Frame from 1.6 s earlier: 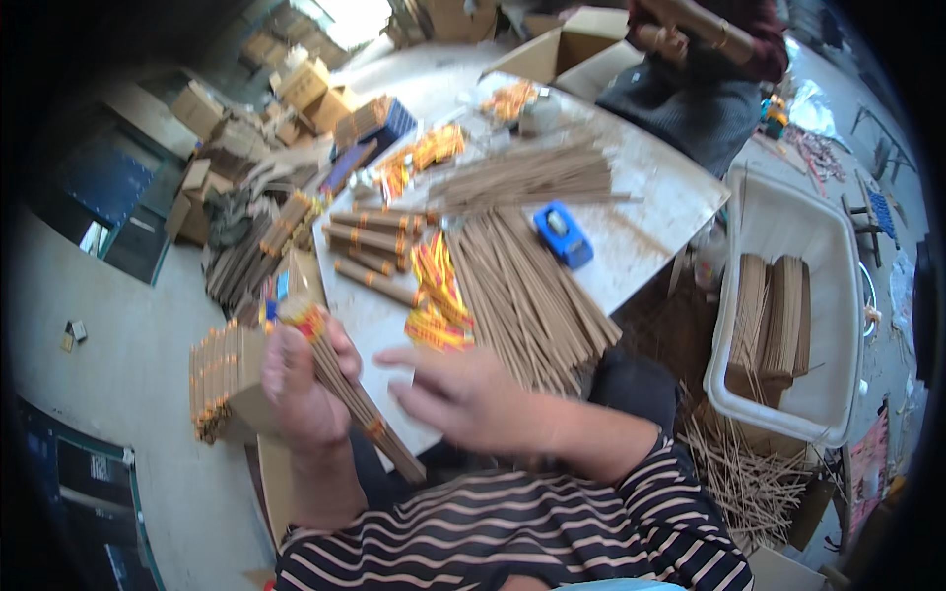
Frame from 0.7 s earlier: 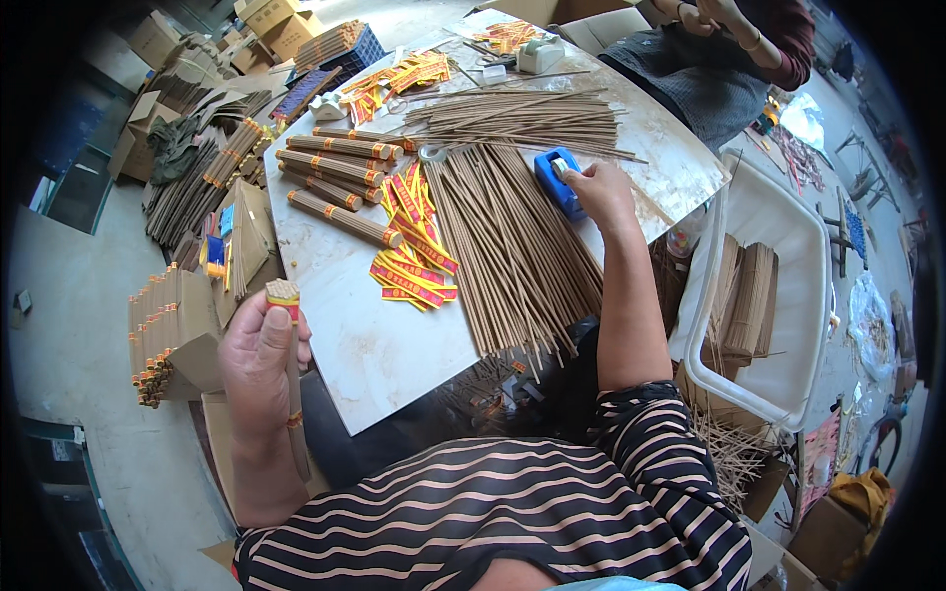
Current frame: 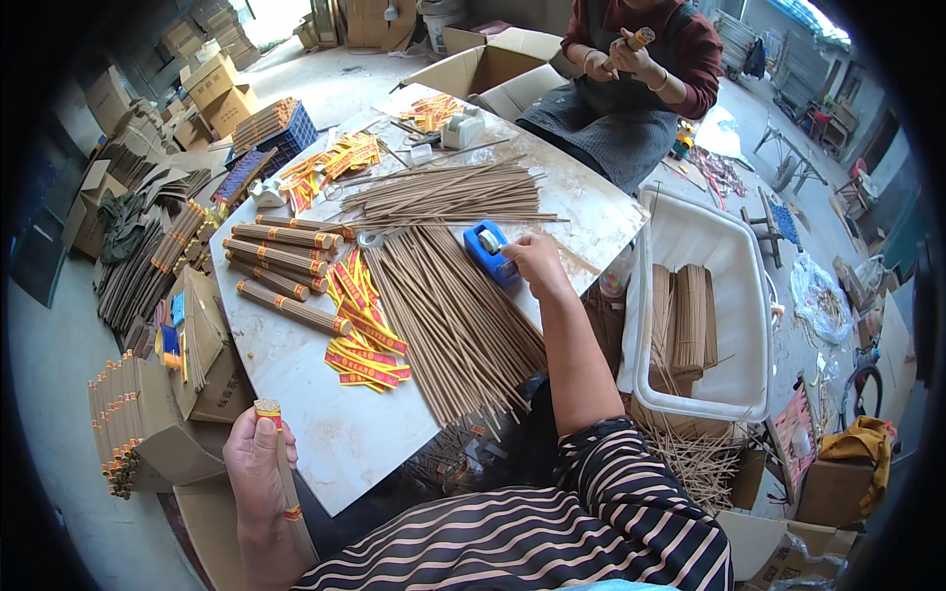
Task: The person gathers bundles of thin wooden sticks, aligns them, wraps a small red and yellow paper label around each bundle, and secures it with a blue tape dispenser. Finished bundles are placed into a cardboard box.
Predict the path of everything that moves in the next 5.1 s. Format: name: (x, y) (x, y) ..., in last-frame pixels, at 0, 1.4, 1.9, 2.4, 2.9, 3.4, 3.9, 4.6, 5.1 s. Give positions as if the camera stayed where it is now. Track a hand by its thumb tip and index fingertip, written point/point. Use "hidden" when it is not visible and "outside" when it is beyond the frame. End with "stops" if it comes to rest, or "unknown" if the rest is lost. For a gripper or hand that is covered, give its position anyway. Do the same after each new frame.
bundle of thin wooden sticks: (285, 485) (300, 494) (325, 509) (334, 509) (333, 507) (340, 532) (341, 545) (348, 537) (357, 531)
left hand: (262, 417)/(279, 414) (283, 429)/(300, 425) (311, 438)/(329, 445) (322, 443)/(341, 448) (318, 438)/(336, 442) (330, 458)/(347, 461) (361, 499)/(358, 477) (366, 497)/(362, 486) (376, 492)/(370, 476)
right hand: (501, 251)/(506, 256) (515, 260)/(519, 265) (515, 257)/(518, 265) (513, 259)/(517, 265) (513, 256)/(517, 262) (443, 393)/(452, 399) (351, 521)/(359, 513) (354, 501)/(362, 495) (362, 492)/(383, 477)

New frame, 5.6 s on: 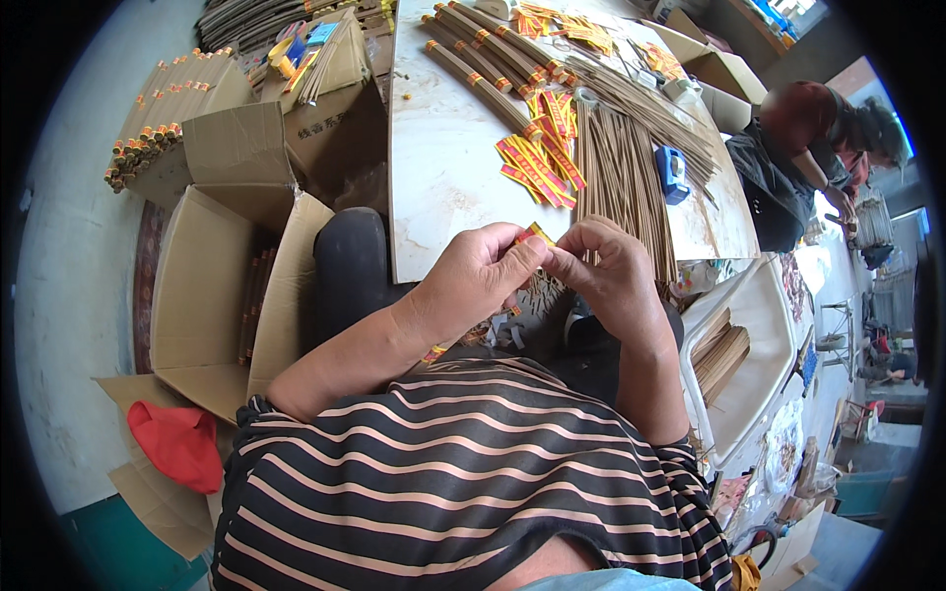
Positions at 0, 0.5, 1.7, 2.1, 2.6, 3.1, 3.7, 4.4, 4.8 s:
left hand: (540, 242)/(544, 265) (529, 229)/(537, 259) (510, 209)/(526, 237) (505, 202)/(536, 214) (496, 203)/(532, 205) (487, 206)/(522, 204) (526, 219)/(558, 216) (525, 210)/(546, 247) (531, 214)/(552, 265)
right hand: (539, 257)/(562, 258) (546, 265)/(561, 260) (538, 246)/(545, 252) (536, 247)/(543, 249) (531, 257)/(533, 252) (519, 261)/(524, 254) (522, 252)/(545, 249) (533, 245)/(534, 234) (551, 265)/(545, 244)

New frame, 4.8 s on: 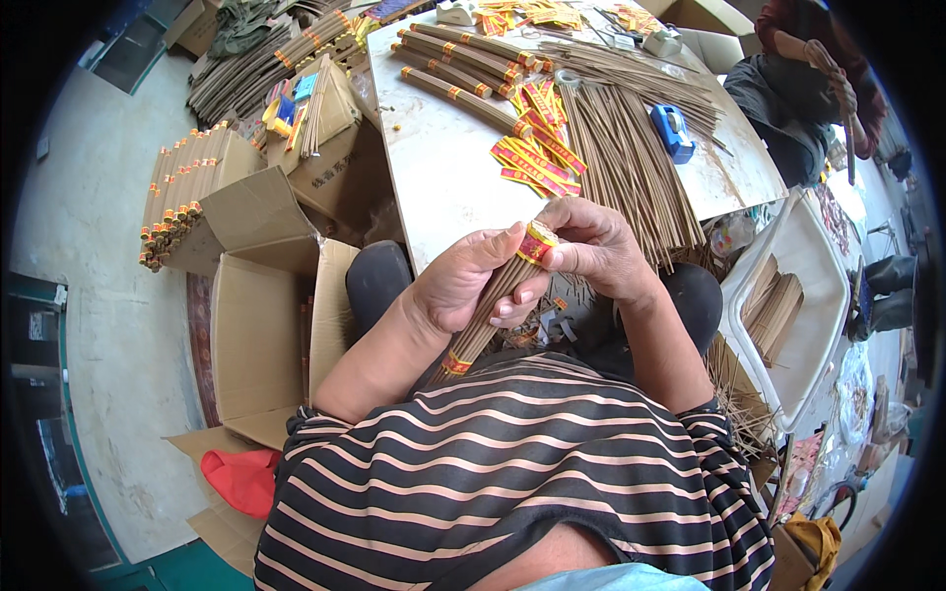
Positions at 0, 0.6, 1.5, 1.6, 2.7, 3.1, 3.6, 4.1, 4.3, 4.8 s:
bundle of thin wooden sticks: (488, 313) (490, 316) (386, 123) (387, 119) (579, 189) (522, 146) (475, 209) (500, 229) (494, 241) (482, 188)
left hand: (510, 216)/(545, 260) (518, 215)/(543, 248) (274, 41)/(356, 12) (287, 47)/(350, 20) (434, 185)/(468, 180) (478, 186)/(454, 148) (429, 90)/(444, 104) (455, 79)/(447, 118) (460, 102)/(470, 119) (506, 128)/(477, 120)
right hand: (543, 261)/(535, 241) (538, 232)/(522, 226) (601, 199)/(583, 187) (601, 202)/(583, 192) (493, 206)/(520, 158) (481, 180)/(498, 173) (473, 264)/(492, 260) (476, 256)/(496, 248) (462, 261)/(483, 255) (479, 217)/(494, 177)

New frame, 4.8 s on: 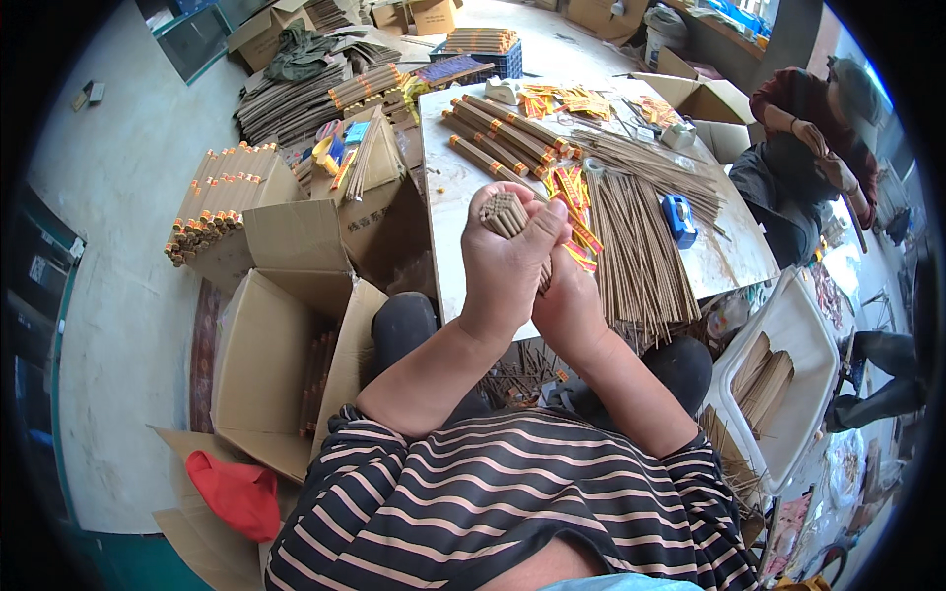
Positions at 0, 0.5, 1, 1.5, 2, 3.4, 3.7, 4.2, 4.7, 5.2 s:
bundle of thin wooden sticks: (526, 251) (533, 257) (525, 220) (513, 217) (506, 213) (512, 352) (493, 371) (496, 404) (487, 397) (483, 377)
left hand: (558, 206)/(534, 197) (587, 229)/(578, 194) (580, 189)/(551, 197) (557, 166)/(532, 185) (545, 161)/(525, 181) (568, 329)/(559, 302) (573, 354)/(563, 337) (536, 338)/(552, 384) (531, 340)/(545, 383) (514, 340)/(519, 372)
right hand: (516, 277)/(533, 245) (502, 300)/(506, 269) (489, 260)/(496, 229) (482, 243)/(492, 207) (475, 240)/(487, 208) (583, 267)/(589, 281) (585, 323)/(573, 273) (557, 362)/(550, 342) (549, 371)/(545, 347) (523, 352)/(517, 335)

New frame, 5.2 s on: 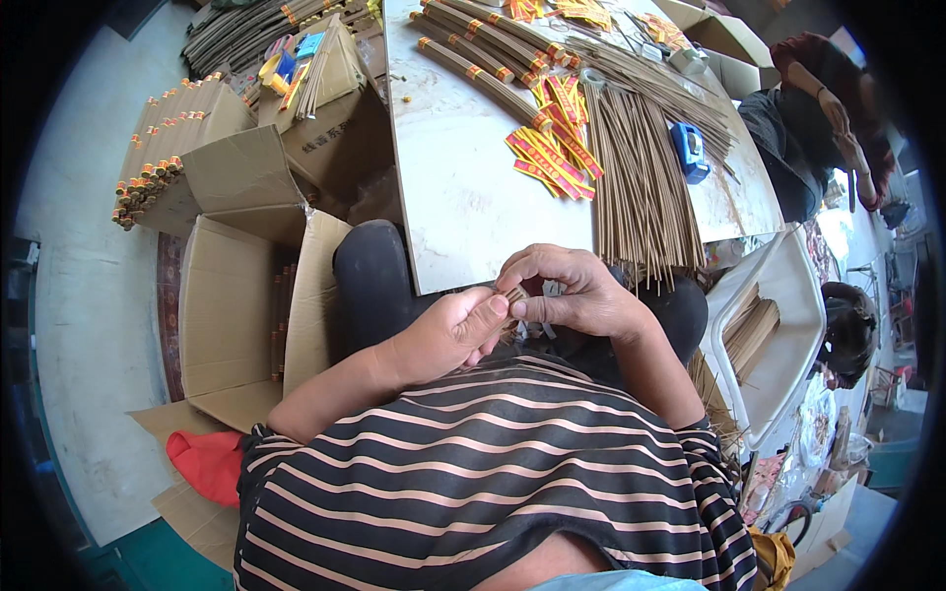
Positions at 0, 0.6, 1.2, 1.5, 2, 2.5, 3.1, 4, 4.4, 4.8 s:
bundle of thin wooden sticks: (466, 340) (445, 316) (444, 312) (451, 328) (456, 339) (462, 338) (464, 343) (471, 341) (486, 340) (490, 351)
red and yellow paper label: hidden (549, 178) (538, 220) (505, 290) (499, 296) (495, 290) (499, 294) (504, 290) (518, 291) (518, 301)
left hand: (504, 297)/(508, 328) (474, 277)/(482, 312) (470, 272)/(482, 304) (480, 286)/(497, 297) (486, 294)/(507, 291) (472, 294)/(502, 305) (480, 290)/(504, 323) (485, 290)/(507, 310) (502, 299)/(512, 285) (507, 309)/(503, 264)
right hand: (515, 311)/(507, 287) (545, 168)/(559, 167) (548, 239)/(539, 233) (513, 297)/(514, 315) (502, 302)/(508, 312) (498, 301)/(507, 313) (501, 306)/(515, 324) (507, 307)/(540, 308) (517, 305)/(517, 303) (525, 320)/(509, 303)

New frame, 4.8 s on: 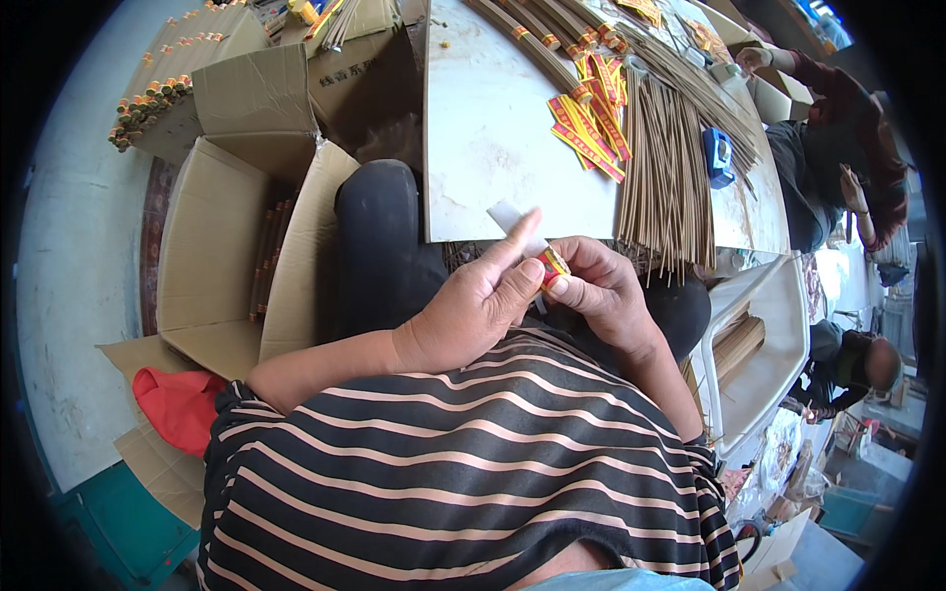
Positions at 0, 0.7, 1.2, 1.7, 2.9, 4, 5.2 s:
bundle of thin wooden sticks: (510, 310) (512, 325) (509, 325) (504, 320) (498, 288) (496, 310) (552, 253)
red and yellow paper label: (548, 262) (546, 275) (548, 281) (559, 299) (534, 239) (559, 250) (586, 224)
left hand: (541, 267)/(534, 222) (548, 280)/(527, 239) (547, 281)/(533, 242) (529, 269)/(541, 253) (524, 250)/(523, 218) (554, 246)/(570, 264) (595, 215)/(580, 242)
right hand: (555, 282)/(536, 262) (552, 292)/(543, 278) (554, 293)/(549, 276) (563, 309)/(551, 289) (533, 259)/(537, 263) (556, 276)/(568, 242) (716, 159)/(718, 170)

